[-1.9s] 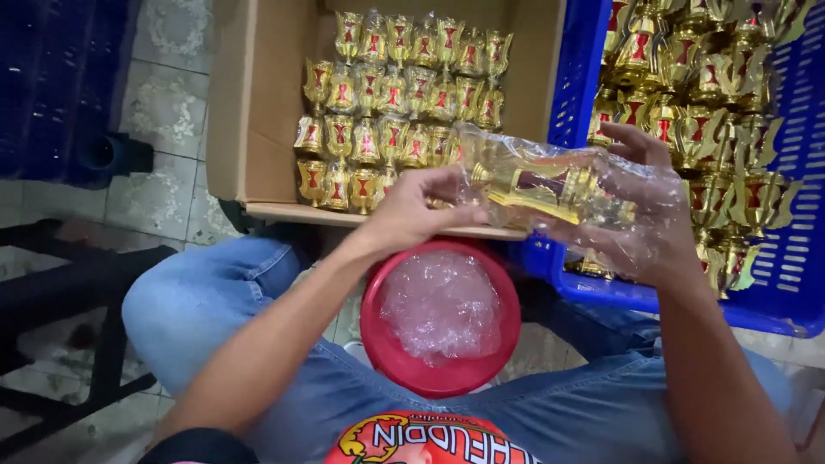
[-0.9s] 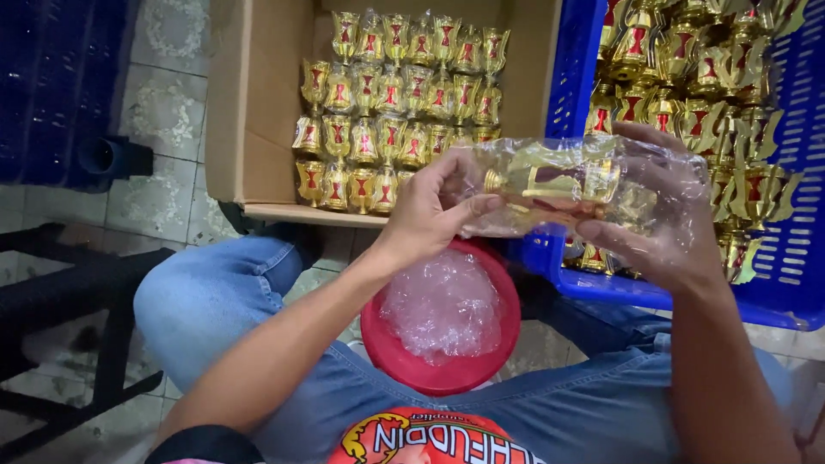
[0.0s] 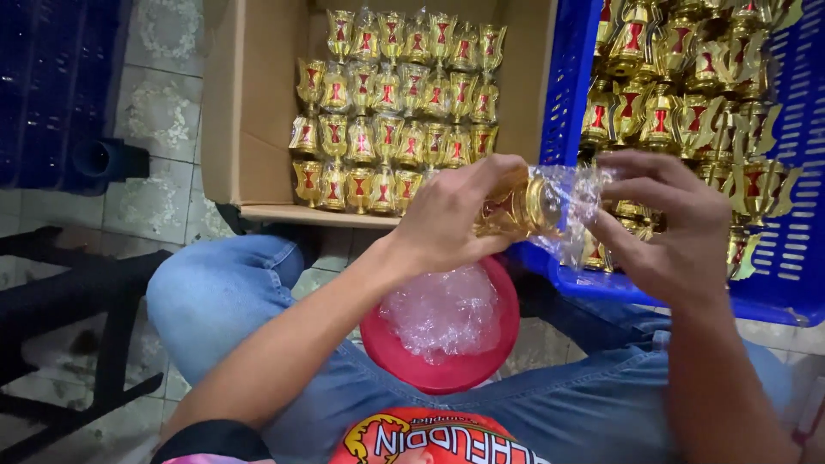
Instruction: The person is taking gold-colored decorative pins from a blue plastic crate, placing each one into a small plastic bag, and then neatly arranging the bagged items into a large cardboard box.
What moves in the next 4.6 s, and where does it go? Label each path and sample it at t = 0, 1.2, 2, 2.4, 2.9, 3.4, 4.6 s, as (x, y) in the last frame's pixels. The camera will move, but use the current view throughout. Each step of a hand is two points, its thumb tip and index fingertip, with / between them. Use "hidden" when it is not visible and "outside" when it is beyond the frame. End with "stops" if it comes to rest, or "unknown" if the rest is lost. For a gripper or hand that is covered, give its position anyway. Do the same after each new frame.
gold trophy-shaped ornament with red emblem: (516, 206) (507, 225) (488, 229) (482, 186) (495, 184) (484, 198) (476, 229)
small clear plastic bag: (552, 209) (539, 217) (531, 226) (519, 150) (509, 128) (494, 158) (480, 209)
left hand: (520, 234)/(519, 167) (508, 277)/(526, 193) (497, 266)/(507, 216) (505, 212)/(479, 158) (530, 217)/(469, 151) (525, 214)/(444, 139) (463, 187)/(455, 198)
right hand: (590, 220)/(599, 197) (534, 241)/(550, 243) (616, 256)/(596, 225) (615, 194)/(618, 198) (527, 208)/(528, 170) (503, 215)/(500, 199) (480, 250)/(469, 218)

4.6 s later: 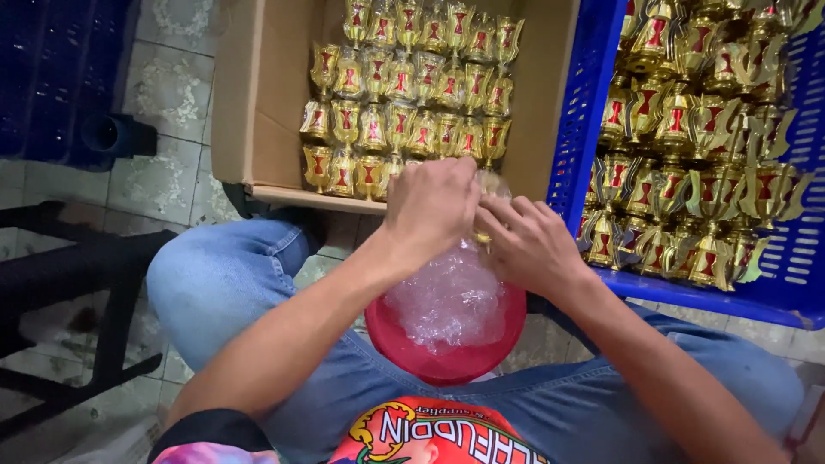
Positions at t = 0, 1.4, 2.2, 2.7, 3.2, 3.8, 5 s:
gold trophy-shaped ornament with red emblem: (482, 219) (493, 210) (492, 202) (492, 205) (512, 215) (523, 227) (509, 210)
small clear plastic bag: (487, 200) (497, 200) (495, 189) (494, 193) (521, 206) (562, 212) (535, 213)
left hand: (473, 176)/(464, 187) (487, 196)/(472, 200) (483, 175)/(466, 185) (482, 185)/(469, 183) (534, 213)/(506, 215) (499, 238)/(536, 175) (534, 234)/(515, 163)
right hand: (484, 241)/(475, 209) (485, 213)/(487, 210) (502, 209)/(495, 190) (502, 210)/(491, 193) (490, 221)/(497, 214) (531, 259)/(528, 227) (544, 219)/(555, 160)

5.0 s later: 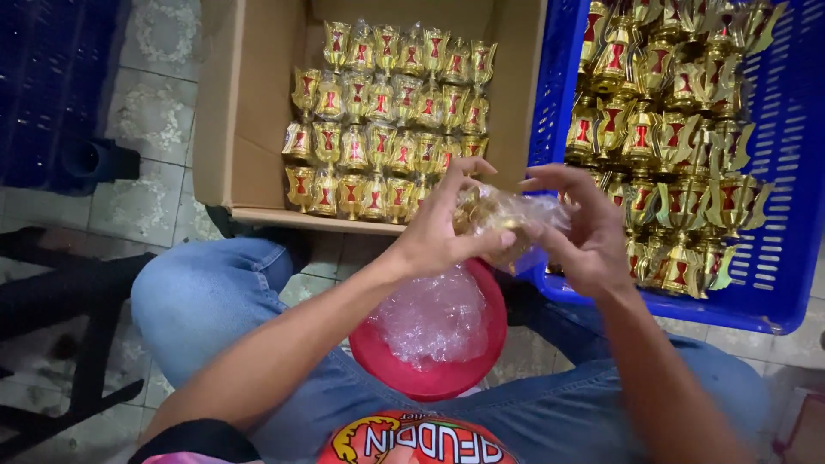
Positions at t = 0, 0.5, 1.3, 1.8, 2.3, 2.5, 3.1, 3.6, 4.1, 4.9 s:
gold trophy-shaped ornament with red emblem: (490, 219) (494, 228) (484, 227) (491, 229) (492, 238) (493, 235) (493, 225) (501, 237) (490, 207) (510, 234)
small clear plastic bag: (516, 222) (514, 228) (497, 224) (502, 226) (502, 234) (503, 232) (505, 220) (510, 233) (499, 203) (521, 228)
left hand: (515, 242)/(495, 172) (510, 252)/(500, 187) (513, 252)/(476, 205) (499, 264)/(486, 172) (500, 266)/(503, 178) (502, 270)/(499, 186) (508, 259)/(498, 172) (509, 268)/(518, 181) (511, 237)/(499, 174) (519, 266)/(512, 186)
right hand: (525, 227)/(534, 168) (548, 196)/(531, 219) (530, 225)/(521, 221) (521, 219)/(538, 232) (521, 235)/(517, 228) (532, 232)/(541, 248) (541, 220)/(547, 235) (530, 220)/(515, 215) (511, 212)/(504, 180) (558, 210)/(544, 212)

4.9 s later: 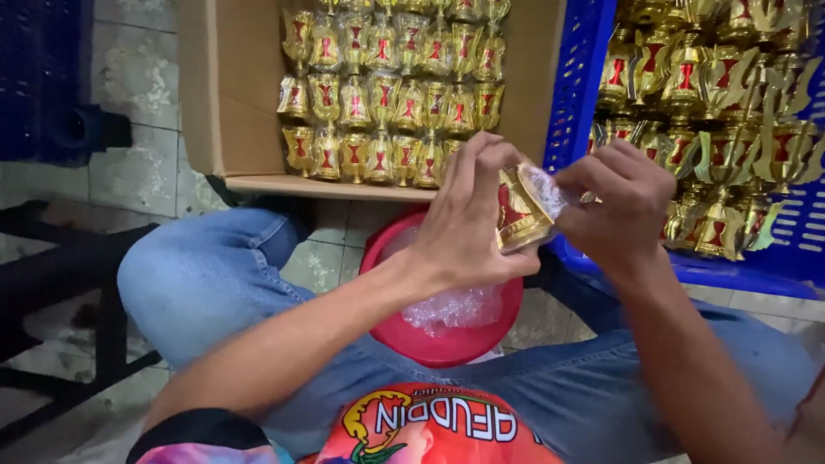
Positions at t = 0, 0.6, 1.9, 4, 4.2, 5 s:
gold trophy-shaped ornament with red emblem: (518, 209) (515, 206) (471, 172) outside stops
small clear plastic bag: (531, 201) (525, 199) (471, 169) outside stops
left hand: (527, 241)/(521, 154) (529, 242)/(518, 154) (452, 223)/(401, 122) unknown
right hand: (571, 178)/(556, 181) (561, 167)/(556, 176) (471, 203)/(484, 155) (359, 56)/(362, 33) (477, 144)/(477, 119) (675, 214)/(692, 185)

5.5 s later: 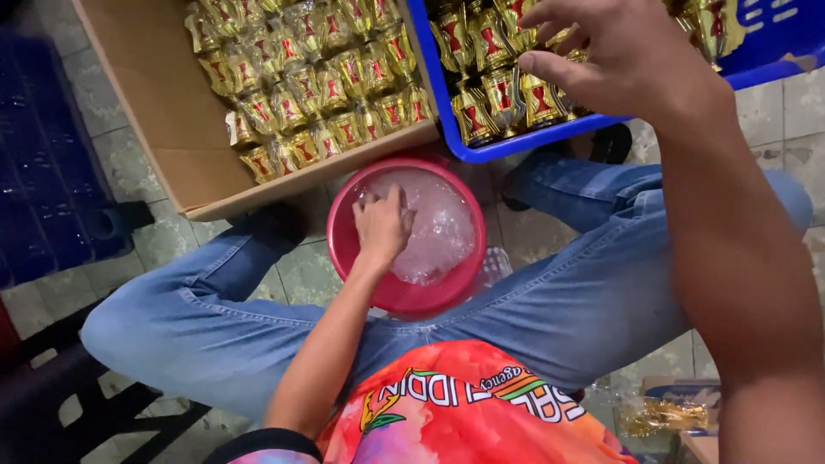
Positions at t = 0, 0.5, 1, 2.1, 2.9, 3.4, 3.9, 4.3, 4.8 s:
small clear plastic bag: hidden (390, 210) (317, 189) (374, 44) (355, 52) (364, 44) (383, 54) (387, 49) (379, 58)
left hand: (411, 211)/(398, 200) (408, 221)/(376, 218) (307, 186)/(304, 177) (402, 74)/(384, 73) (379, 77)/(362, 93) (363, 79)/(355, 87) (359, 84)/(351, 84) (364, 81)/(364, 94) (360, 95)/(353, 107)
right hand: (533, 63)/(533, 20) (501, 79)/(496, 47) (500, 85)/(490, 57) (375, 55)/(408, 69) (370, 69)/(373, 61) (388, 55)/(387, 14) (424, 47)/(406, 26) (446, 30)/(421, 8) (427, 31)/(425, 22)

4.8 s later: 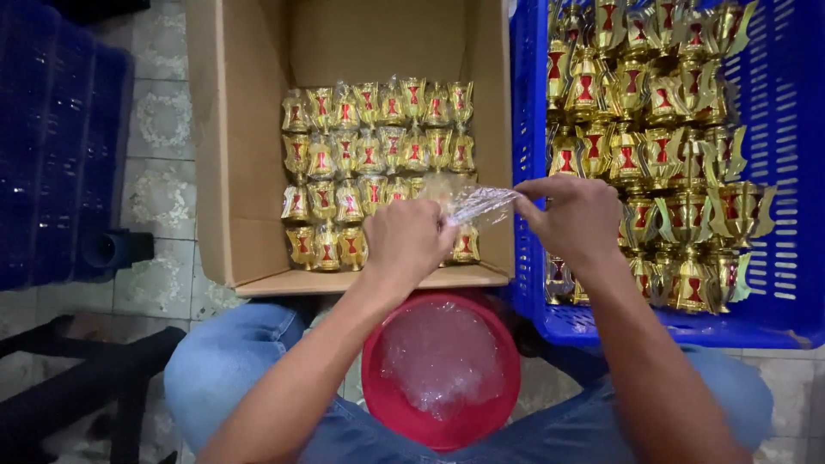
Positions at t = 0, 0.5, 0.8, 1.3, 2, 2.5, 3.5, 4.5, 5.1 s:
small clear plastic bag: (469, 204) (463, 209) (496, 229) (513, 271) (502, 264) (496, 269) hidden (423, 246) (444, 270)
gold trophy-shaped ornament with red emblem: (739, 211) (739, 211) (739, 211) (739, 211) (739, 211) (739, 211) (769, 202) (636, 217) (595, 169)
left hand: (443, 227)/(430, 230) (459, 219)/(444, 239) (504, 284)/(474, 179) (498, 321)/(501, 179) (514, 327)/(496, 183) (513, 319)/(503, 199) (479, 287)/(490, 264) (425, 236)/(426, 199) (454, 290)/(456, 229)
right hand: (517, 199)/(518, 192) (504, 218)/(506, 208) (536, 205)/(528, 193) (517, 233)/(506, 227) (526, 228)/(529, 254) (606, 181)/(596, 180) (725, 216)/(748, 215) (539, 243)/(584, 139) (531, 214)/(586, 120)

